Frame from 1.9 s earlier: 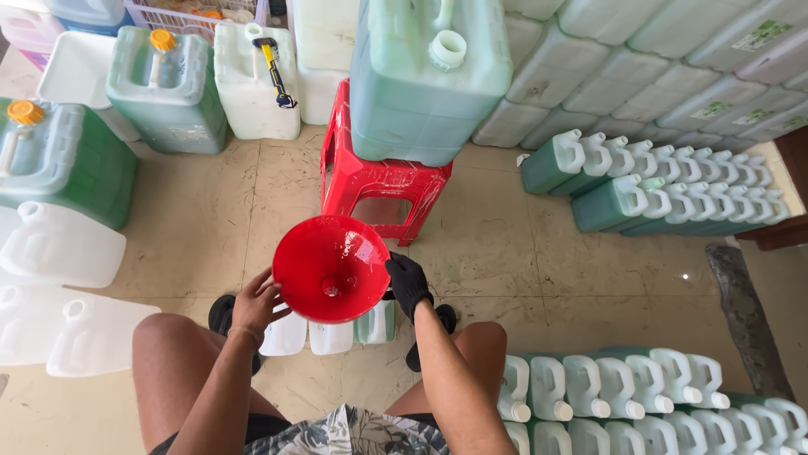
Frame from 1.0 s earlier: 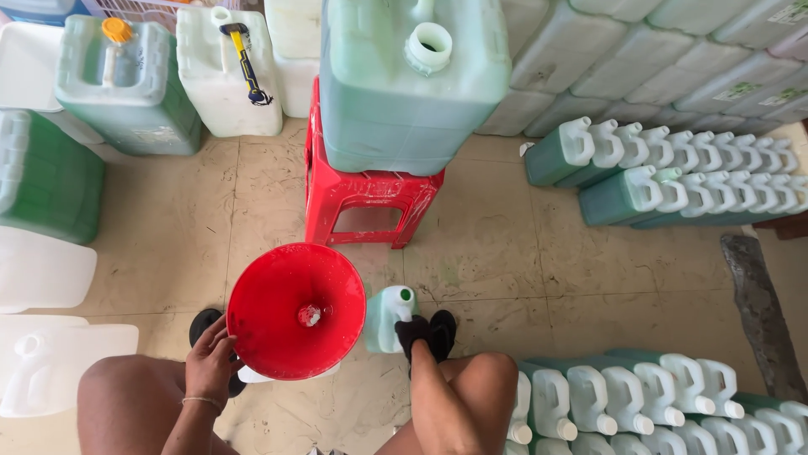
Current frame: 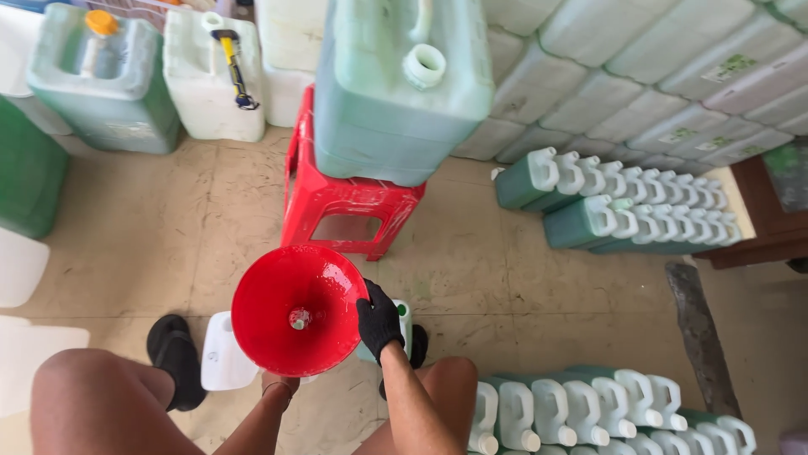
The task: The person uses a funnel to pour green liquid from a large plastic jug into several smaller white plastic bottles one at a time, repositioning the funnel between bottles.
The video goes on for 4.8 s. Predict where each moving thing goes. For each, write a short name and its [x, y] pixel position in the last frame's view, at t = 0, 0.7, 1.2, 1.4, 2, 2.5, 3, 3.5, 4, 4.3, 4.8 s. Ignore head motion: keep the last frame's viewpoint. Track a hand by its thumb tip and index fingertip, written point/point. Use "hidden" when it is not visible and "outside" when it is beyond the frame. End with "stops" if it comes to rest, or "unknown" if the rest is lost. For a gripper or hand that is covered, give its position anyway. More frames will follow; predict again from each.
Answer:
red plastic funnel: [299, 311] [344, 320] [348, 321] [348, 321] [348, 321] [348, 321] [348, 319] [352, 330] [348, 320] [350, 320] [350, 309]
large uncapped jug of green liquid: [399, 91] [399, 91] [399, 91] [388, 61] [388, 55] [398, 123] [389, 177] [389, 210] [377, 173] [378, 172] [379, 150]
left hand: [276, 355]/[279, 354] [303, 348]/[302, 348] [250, 231]/[265, 225] [297, 156]/[336, 182] [300, 156]/[340, 166] [296, 205]/[300, 201] [301, 346]/[284, 310] [310, 347]/[291, 313] [309, 340]/[292, 310] [308, 345]/[292, 314] [310, 339]/[296, 310]
right hand: [361, 302]/[361, 281] [399, 316]/[401, 297] [487, 84]/[478, 77] outside [402, 13]/outside [418, 102]/[409, 91] [423, 183]/[407, 186] [416, 230]/[402, 231] [405, 238]/[395, 239] [409, 240]/[394, 250] [395, 232]/[381, 247]

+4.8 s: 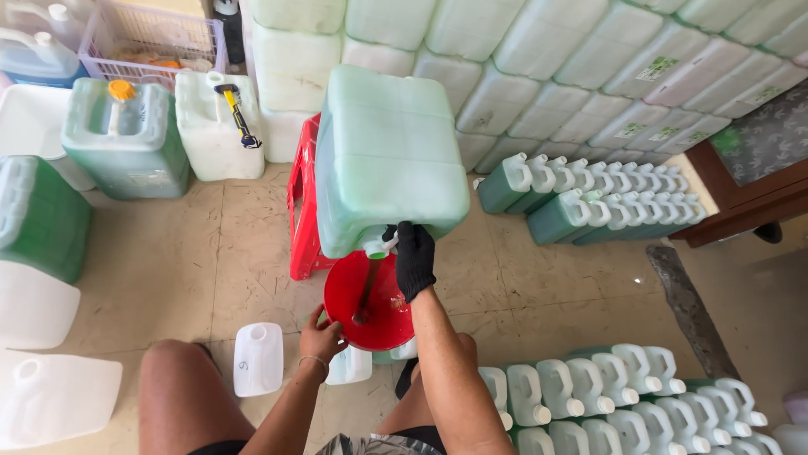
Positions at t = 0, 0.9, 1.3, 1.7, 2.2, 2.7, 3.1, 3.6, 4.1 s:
right hand: [403, 225]/[393, 239] [408, 220]/[397, 233] [405, 220]/[393, 234] [405, 221]/[393, 236] [401, 220]/[391, 236] [400, 220]/[389, 236] [401, 218]/[389, 236] [403, 212]/[389, 228] [403, 208]/[388, 222]

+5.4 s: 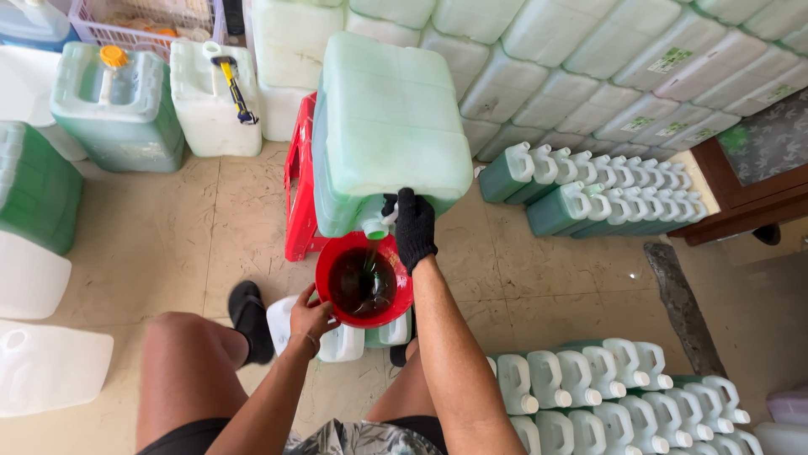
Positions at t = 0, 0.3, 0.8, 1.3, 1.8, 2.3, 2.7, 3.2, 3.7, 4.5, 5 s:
large uncapped jug of green liquid: [389, 133] [389, 126] [391, 116] [392, 115] [391, 117] [391, 117] [390, 122] [389, 122] [390, 122] [390, 135] [387, 138]
right hand: [405, 190]/[389, 206] [408, 158]/[390, 178] [417, 67]/[406, 101] [412, 63]/[404, 96] [411, 67]/[402, 100] [412, 73]/[404, 105] [412, 88]/[403, 118] [413, 91]/[403, 120] [412, 92]/[403, 120] [414, 131]/[401, 155] [410, 160]/[397, 179]

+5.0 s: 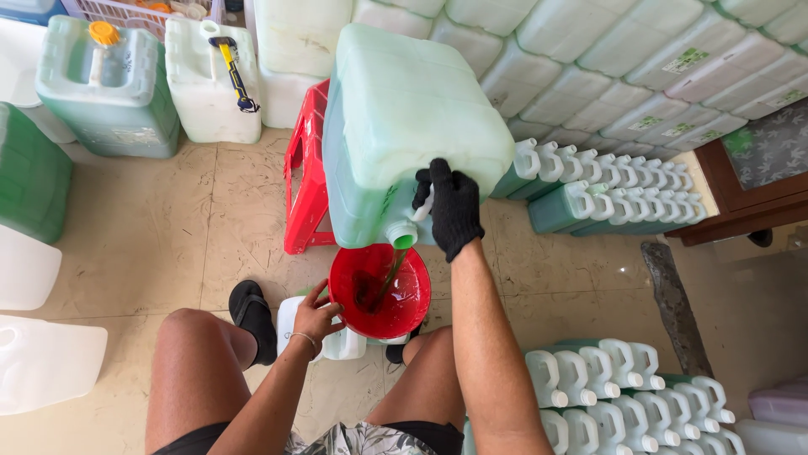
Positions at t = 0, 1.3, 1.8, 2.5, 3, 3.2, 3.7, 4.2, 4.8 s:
right hand: [435, 161]/[419, 180] [441, 132]/[425, 156] [442, 109]/[429, 136] [438, 122]/[424, 148] [436, 118]/[423, 145] [437, 119]/[424, 145] [440, 127]/[425, 152] [439, 120]/[424, 147] [439, 114]/[425, 142]

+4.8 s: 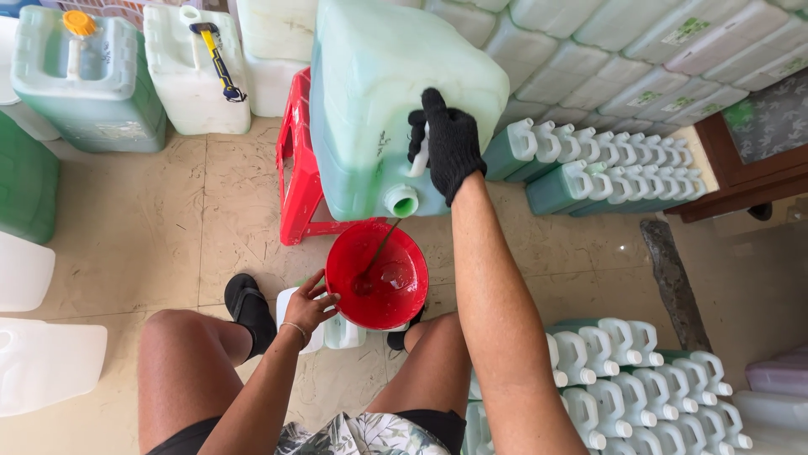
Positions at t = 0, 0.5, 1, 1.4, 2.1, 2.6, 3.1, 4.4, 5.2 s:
right hand: [427, 92]/[414, 122] [430, 88]/[417, 119] [434, 88]/[420, 118] [433, 100]/[419, 128] [438, 90]/[424, 120] [436, 95]/[421, 125] [436, 97]/[421, 126] [421, 102]/[414, 127] [436, 67]/[424, 94]

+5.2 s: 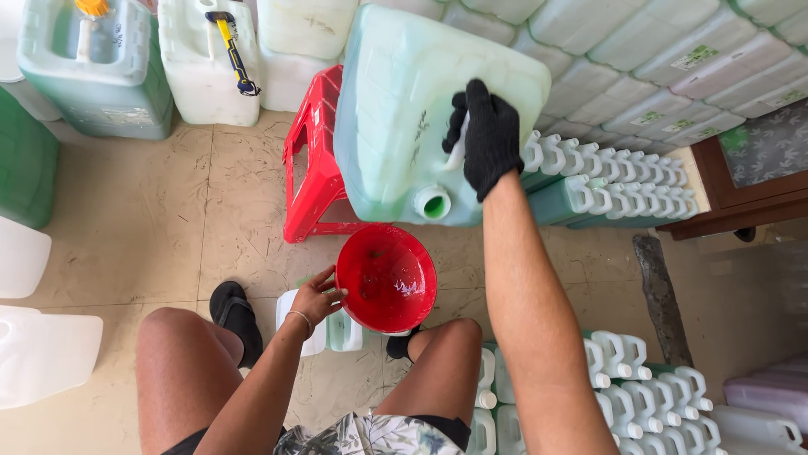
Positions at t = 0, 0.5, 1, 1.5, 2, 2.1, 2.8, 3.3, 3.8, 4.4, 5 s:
red plastic funnel: [386, 278] [383, 277] [384, 284] [383, 283] [385, 277] [380, 275] [321, 266] [317, 283] [311, 285] stops
large uncapped jug of green liquid: [436, 118] [430, 94] [425, 52] [420, 82] stops
small white plastic bottle: [408, 335] [408, 335] [408, 335] [408, 335] [408, 335] [408, 335] [408, 335] [408, 335] [422, 290] [445, 271] [473, 257]
small white plastic bottle: [345, 331] [345, 331] [345, 331] [345, 331] [345, 331] [345, 331] [345, 331] [345, 331] [345, 331] [355, 315] [400, 283]
left hand: [347, 290]/[335, 264] [344, 291]/[332, 264] [342, 293]/[332, 270] [336, 288]/[327, 268] [334, 278]/[327, 266] [336, 276]/[326, 262] [267, 267]/[266, 257] [253, 290]/[251, 278] [325, 329]/[318, 331] [375, 311]/[357, 318] [417, 293]/[405, 294]
right hand: [473, 80]/[457, 105] [463, 41]/[453, 62] [445, 20]/[440, 19] [457, 8]/outside [434, 262]/[429, 256] [427, 262]/[423, 256] [374, 252]/[369, 256] [388, 268]/[379, 264] [402, 288]/[404, 294] [411, 286]/[413, 288] [436, 282]/[440, 280]

